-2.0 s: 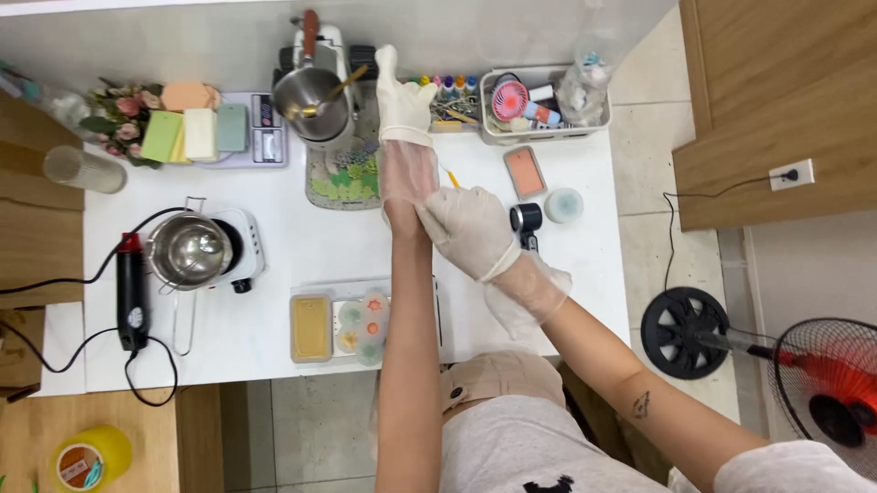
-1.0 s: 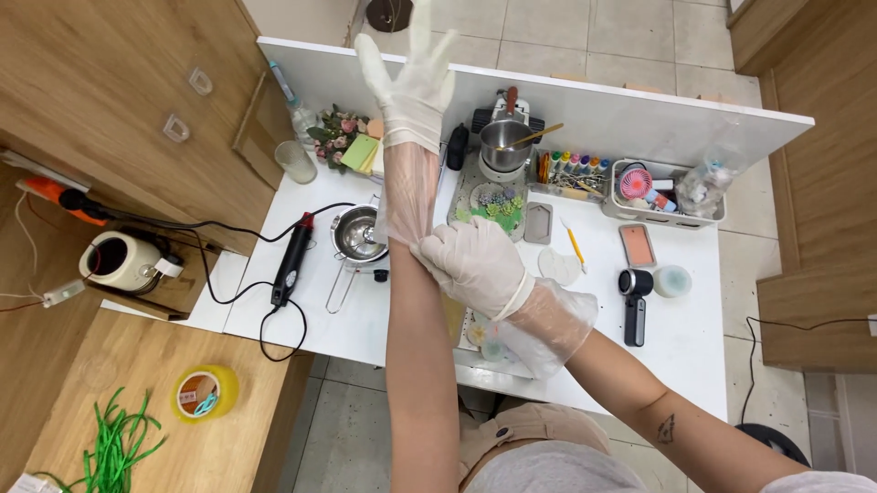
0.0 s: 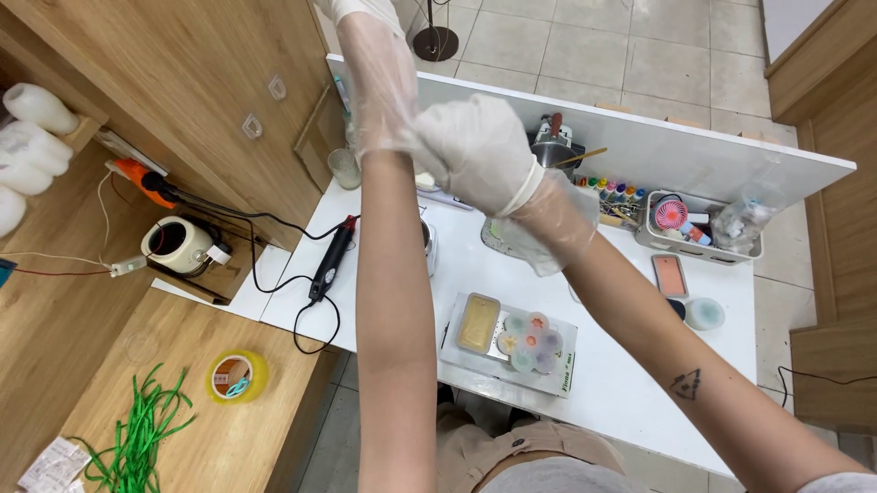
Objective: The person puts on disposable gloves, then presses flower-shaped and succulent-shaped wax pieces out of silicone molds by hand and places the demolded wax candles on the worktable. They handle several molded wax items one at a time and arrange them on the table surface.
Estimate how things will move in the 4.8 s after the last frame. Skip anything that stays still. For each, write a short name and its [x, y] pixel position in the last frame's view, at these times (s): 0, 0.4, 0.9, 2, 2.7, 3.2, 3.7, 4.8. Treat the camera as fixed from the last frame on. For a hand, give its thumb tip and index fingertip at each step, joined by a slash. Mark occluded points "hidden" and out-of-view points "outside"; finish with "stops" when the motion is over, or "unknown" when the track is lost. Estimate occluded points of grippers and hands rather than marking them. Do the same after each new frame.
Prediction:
left hand: [312, 22]/outside outside [322, 22]/[324, 27] [389, 33]/[382, 32] [377, 44]/outside [396, 61]/[399, 7] [383, 59]/[359, 16] [337, 95]/[390, 30]
right hand: [405, 150]/[423, 144] [380, 152]/[413, 152] [389, 182]/[408, 182] [414, 185]/[437, 181] [436, 191]/[459, 157] [446, 191]/[458, 170] [432, 206]/[445, 169] [459, 262]/[475, 223]

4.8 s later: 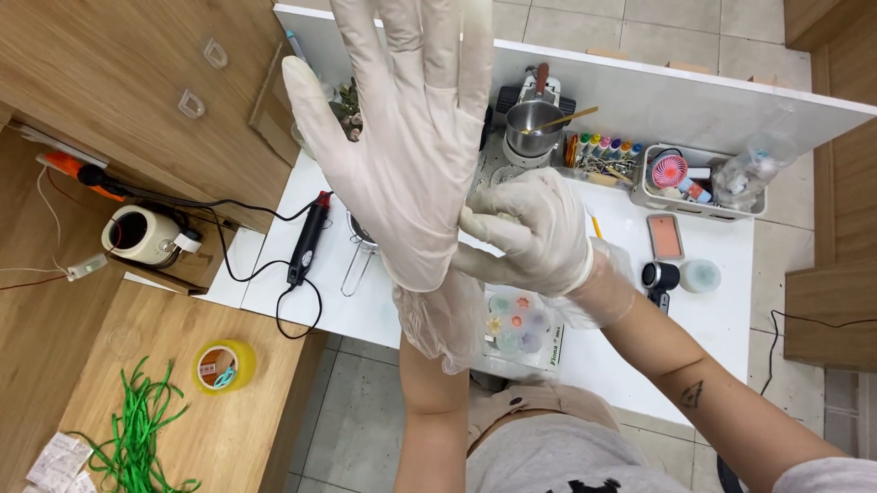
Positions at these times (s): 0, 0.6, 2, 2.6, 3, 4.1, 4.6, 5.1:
salmon-pink rectangular wax tablet: [665, 236] [665, 236] [665, 236] [645, 222] [641, 218] [565, 179] [549, 161] [561, 179]
gray rectangular silicone mold: [665, 236] [665, 236] [665, 236] [645, 222] [641, 218] [566, 176] [550, 160] [561, 179]
left hand: [281, 68]/outside [245, 159]/[302, 77] unknown
right hand: [448, 253]/[463, 215] [453, 311]/[457, 300] [441, 306]/[438, 294] [639, 228]/[658, 222] [623, 232]/[648, 235] [582, 174]/[568, 182] [576, 192]/[562, 200] [600, 175]/[589, 189]

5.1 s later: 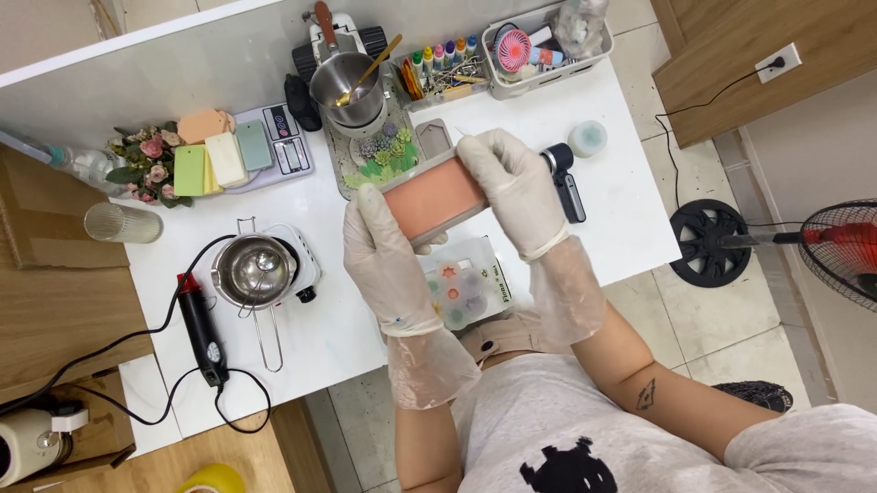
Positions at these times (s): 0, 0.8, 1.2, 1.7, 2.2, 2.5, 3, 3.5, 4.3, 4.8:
gray rectangular silicone mold: [433, 197] [440, 199] [442, 197] [443, 207] [434, 226] [432, 228] [438, 235] [440, 234] [435, 236] [432, 225]
left hand: [368, 191]/[390, 181] [357, 190]/[392, 168] [357, 188]/[401, 172] [357, 184]/[415, 178] [361, 190]/[414, 181] [364, 187]/[415, 181] [368, 181]/[431, 174] [379, 183]/[424, 175] [376, 189]/[411, 172] [363, 189]/[408, 172]
right hand: [467, 148]/[465, 166] [486, 134]/[461, 146] [490, 135]/[453, 156] [482, 142]/[462, 166] [442, 189]/[437, 175] [438, 184]/[442, 144] [426, 193]/[408, 173] [428, 227]/[419, 183] [427, 197]/[412, 176] [422, 185]/[414, 162]

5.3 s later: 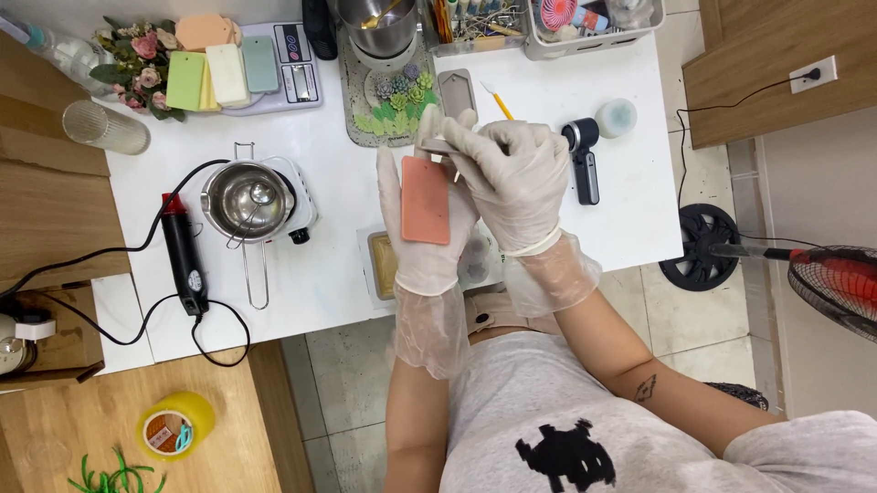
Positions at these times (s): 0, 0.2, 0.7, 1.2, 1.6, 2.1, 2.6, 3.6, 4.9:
salmon-pink rectangular wax tablet: [425, 201] [411, 206] [342, 293] [381, 336] [344, 283] [224, 253] [260, 69] [220, 39] [203, 16]
gray rectangular silicone mold: [444, 148] [525, 112] [532, 161] [487, 97] [497, 91] stops
left hand: [378, 151]/[431, 111] [364, 155]/[416, 102] [274, 267]/[305, 192] [311, 331]/[313, 248] [276, 264]/[303, 194] [163, 245]/[195, 204] [121, 233]/[162, 202] [177, 218]/[216, 207] [217, 83]/[233, 92]
right hand: [456, 146]/[455, 116] [539, 96]/[547, 71] [544, 153]/[544, 142] [495, 96]/[497, 82] [436, 303]/[419, 248] [281, 267]/[286, 233] [294, 63]/[302, 67] [258, 45]/[268, 34] [499, 206]/[491, 190]

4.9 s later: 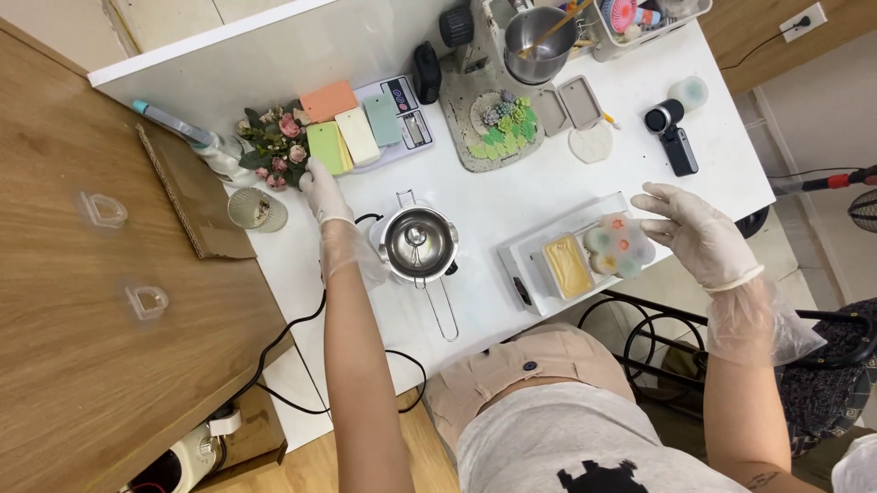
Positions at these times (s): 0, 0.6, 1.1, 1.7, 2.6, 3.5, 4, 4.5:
rectangular mold with yellow wax: [567, 267] [567, 267] [567, 267] [567, 267] [554, 274] [552, 203] [510, 183] [525, 226]
left hand: [311, 158]/[313, 165] [315, 166]/[312, 168] [279, 221]/[272, 202] [478, 275]/[481, 254] [522, 280]/[517, 259] [539, 198]/[519, 183] [498, 275]/[484, 261] [486, 271]/[494, 248]
right hand: [676, 198]/[649, 188] [652, 177]/[628, 175] [674, 182]/[646, 180] [684, 202]/[660, 196] [552, 237]/[534, 230] [550, 164]/[528, 185] [502, 153]/[494, 163] [531, 189]/[497, 187]

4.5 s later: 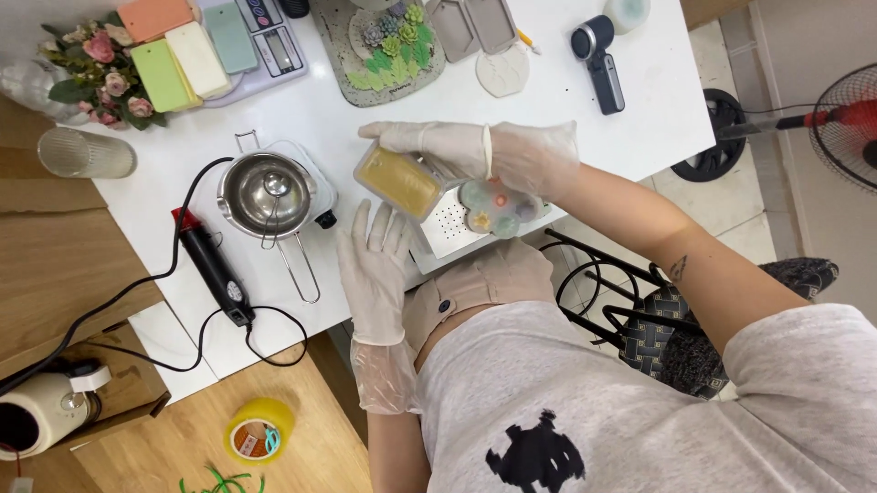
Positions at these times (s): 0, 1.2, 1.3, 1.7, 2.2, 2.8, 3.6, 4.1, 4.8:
rectangular mold with yellow wax: [399, 179] [462, 230] stops
round translucent mold with teal wax: [626, 11] [626, 11] [626, 11] [630, 6] [584, 74] [455, 170] [427, 173] [472, 107] [478, 98]
left hand: [338, 231]/[367, 203] [430, 215]/[404, 207] [431, 216]/[401, 209] [438, 214]/[401, 207] [567, 103]/[509, 61] [466, 162]/[429, 119] [376, 170]/[386, 111] [436, 105]/[433, 83] [425, 97]/[440, 85]
right hand: [384, 140]/[367, 136] [688, 22]/outside [660, 31]/outside [608, 21]/outside [564, 119]/outside [461, 201]/[444, 108] [462, 197]/[449, 77] [525, 61]/[491, 65] [532, 51]/[479, 72]

